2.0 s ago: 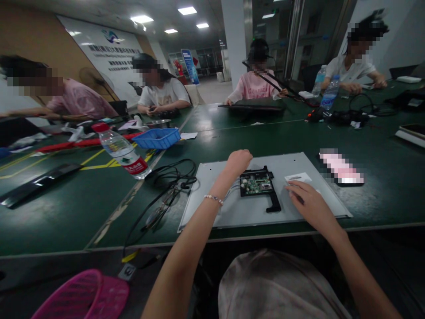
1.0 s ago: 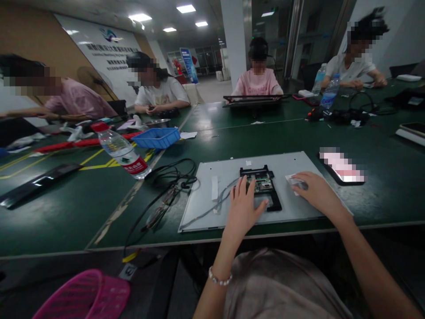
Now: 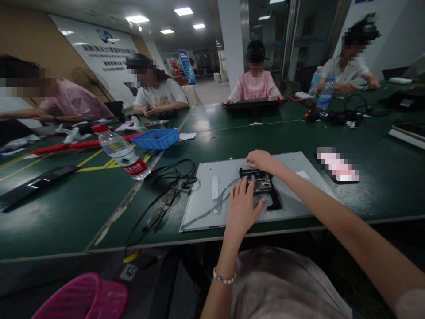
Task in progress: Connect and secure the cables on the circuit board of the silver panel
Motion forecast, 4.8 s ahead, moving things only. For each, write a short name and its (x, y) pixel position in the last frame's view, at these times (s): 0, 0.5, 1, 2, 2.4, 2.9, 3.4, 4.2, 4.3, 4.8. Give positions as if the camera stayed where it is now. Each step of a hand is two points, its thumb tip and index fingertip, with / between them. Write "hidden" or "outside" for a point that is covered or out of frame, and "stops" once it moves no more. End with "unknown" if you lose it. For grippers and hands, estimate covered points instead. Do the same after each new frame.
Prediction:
long white tape strip: (214, 188) (214, 188) (214, 188) (214, 188) (214, 188) (214, 188) (215, 187) (226, 191) (225, 188) (224, 196)
small white tape piece: (248, 161) (267, 169) (288, 178) (277, 182) stops
left hand: (262, 199)/(255, 181) (262, 199)/(255, 182) (262, 199)/(255, 181) (263, 197)/(262, 180) (278, 195)/(277, 186) (274, 196)/(275, 184) (212, 201)/(218, 195) (224, 203)/(224, 190) (223, 205)/(220, 190) (222, 208)/(223, 195)
right hand: (248, 164)/(247, 164) (246, 169)/(247, 172) (279, 168)/(274, 163) (281, 181)/(278, 183) (277, 182)/(274, 183) (282, 186)/(276, 183) (259, 191)/(251, 189) (231, 192)/(223, 191) (232, 191)/(227, 192) (234, 204)/(229, 206)

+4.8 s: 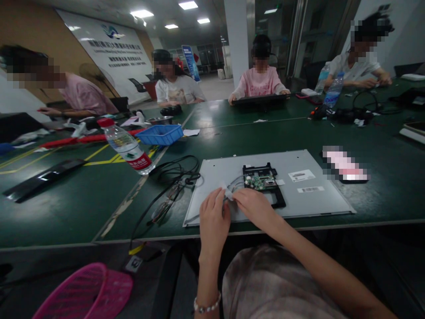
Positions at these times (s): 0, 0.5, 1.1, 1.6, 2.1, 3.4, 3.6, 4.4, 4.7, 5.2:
long white tape strip: (228, 192) (230, 195) (228, 191) hidden hidden hidden hidden hidden (219, 190) (219, 190)
small white tape piece: (281, 182) (281, 182) (281, 181) (284, 181) (293, 175) hidden hidden hidden hidden hidden
left hand: (225, 204)/(227, 191) (228, 199)/(231, 193) (231, 197)/(231, 189) (228, 196)/(233, 193) (222, 196)/(227, 193) (249, 167)/(249, 166) (247, 166)/(249, 168) (245, 156)/(246, 153) (242, 164)/(241, 151) (221, 179)/(222, 176)
right hand: (238, 201)/(232, 203) (240, 213)/(233, 209) (289, 181)/(283, 176) (284, 182)/(282, 182) (300, 177)/(297, 174) (287, 185)/(281, 181) (287, 185)/(281, 181) (278, 182)/(272, 170) (266, 182)/(257, 159) (264, 168)/(259, 159)

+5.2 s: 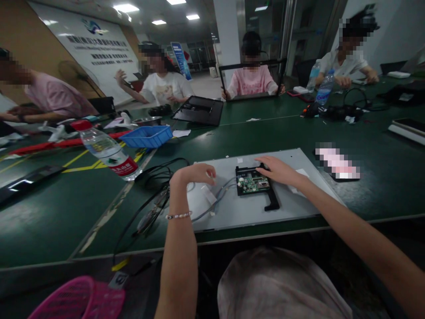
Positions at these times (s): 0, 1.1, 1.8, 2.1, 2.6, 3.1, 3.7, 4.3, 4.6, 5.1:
left hand: (213, 184)/(214, 180) (237, 169)/(237, 168) (237, 169)/(238, 170) (237, 169)/(238, 170) (242, 168)/(238, 158) (242, 170)/(237, 159) (240, 168)/(242, 166) (237, 170)/(240, 169) (237, 169)/(240, 169) (244, 174)/(237, 160)
right hand: (257, 170)/(252, 160) (248, 163)/(245, 160) (255, 154)/(255, 157) (256, 158)/(254, 159) (260, 157)/(256, 155) (261, 157)/(256, 155) (253, 161)/(252, 161) (246, 165)/(245, 166) (245, 167)/(245, 169) (256, 160)/(252, 159)

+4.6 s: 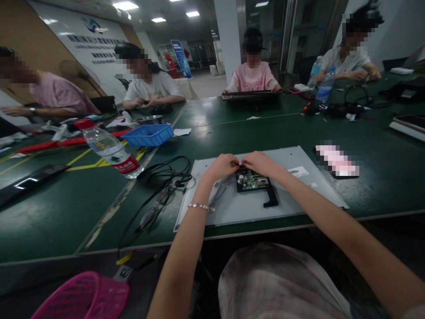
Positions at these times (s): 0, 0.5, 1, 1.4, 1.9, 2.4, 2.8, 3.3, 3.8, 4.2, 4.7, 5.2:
left hand: (237, 167)/(240, 166) (243, 171)/(237, 158) (244, 166)/(237, 154) (243, 167)/(236, 156) (238, 167)/(239, 160) (236, 165)/(241, 164) stops
right hand: (245, 164)/(244, 167) (255, 158)/(252, 157) (254, 154)/(252, 153) (254, 155)/(250, 154) (256, 158)/(251, 155) (243, 162)/(241, 161) (243, 161)/(241, 163) (245, 159)/(242, 157) (249, 159)/(246, 159) (246, 159)/(247, 161) (244, 164)/(244, 164) (285, 168)/(282, 163)

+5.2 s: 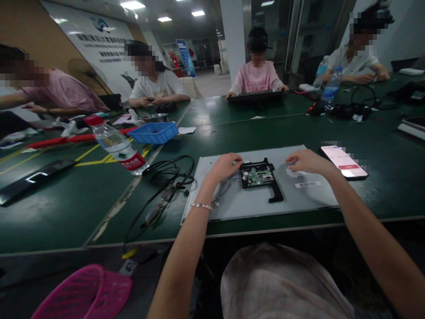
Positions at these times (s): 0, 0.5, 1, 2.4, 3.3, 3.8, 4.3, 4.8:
long white tape strip: hidden hidden hidden (216, 175) (216, 176) (220, 175) (229, 187) (227, 187)
small white tape piece: (291, 172) (290, 171) (287, 174) (276, 173) (275, 174) hidden hidden hidden
left hand: (241, 162)/(243, 162) (240, 162)/(243, 163) (240, 161)/(243, 163) (211, 177)/(213, 171) (210, 172)/(209, 164) (209, 168)/(212, 167) (221, 178)/(225, 179) (226, 183)/(229, 182)
right hand: (290, 168)/(286, 163) (290, 171)/(294, 171) (288, 173)/(286, 174) (277, 169)/(273, 171) (274, 169)/(268, 170) (272, 169)/(267, 171) (256, 184)/(246, 180) (233, 214)/(227, 201)

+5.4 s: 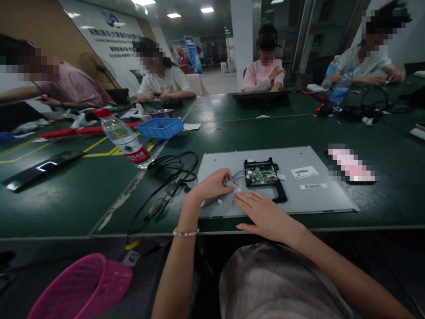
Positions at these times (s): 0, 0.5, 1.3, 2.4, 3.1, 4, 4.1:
long white tape strip: (234, 187) (234, 188) (233, 185) (230, 171) (228, 173) stops
small white tape piece: hidden hidden (282, 176) (295, 173) hidden (295, 172) (295, 172)
left hand: (234, 189)/(232, 181) (235, 190)/(232, 180) (229, 175)/(227, 171) (219, 169)/(220, 171) (225, 175)/(230, 170) (224, 173)/(225, 170) (224, 171)/(225, 166)
right hand: (239, 229)/(233, 202) (241, 226)/(235, 205) (291, 175)/(286, 172) (297, 168)/(292, 163) (252, 159)/(250, 161) (275, 150)/(270, 151) (274, 151)/(270, 151)

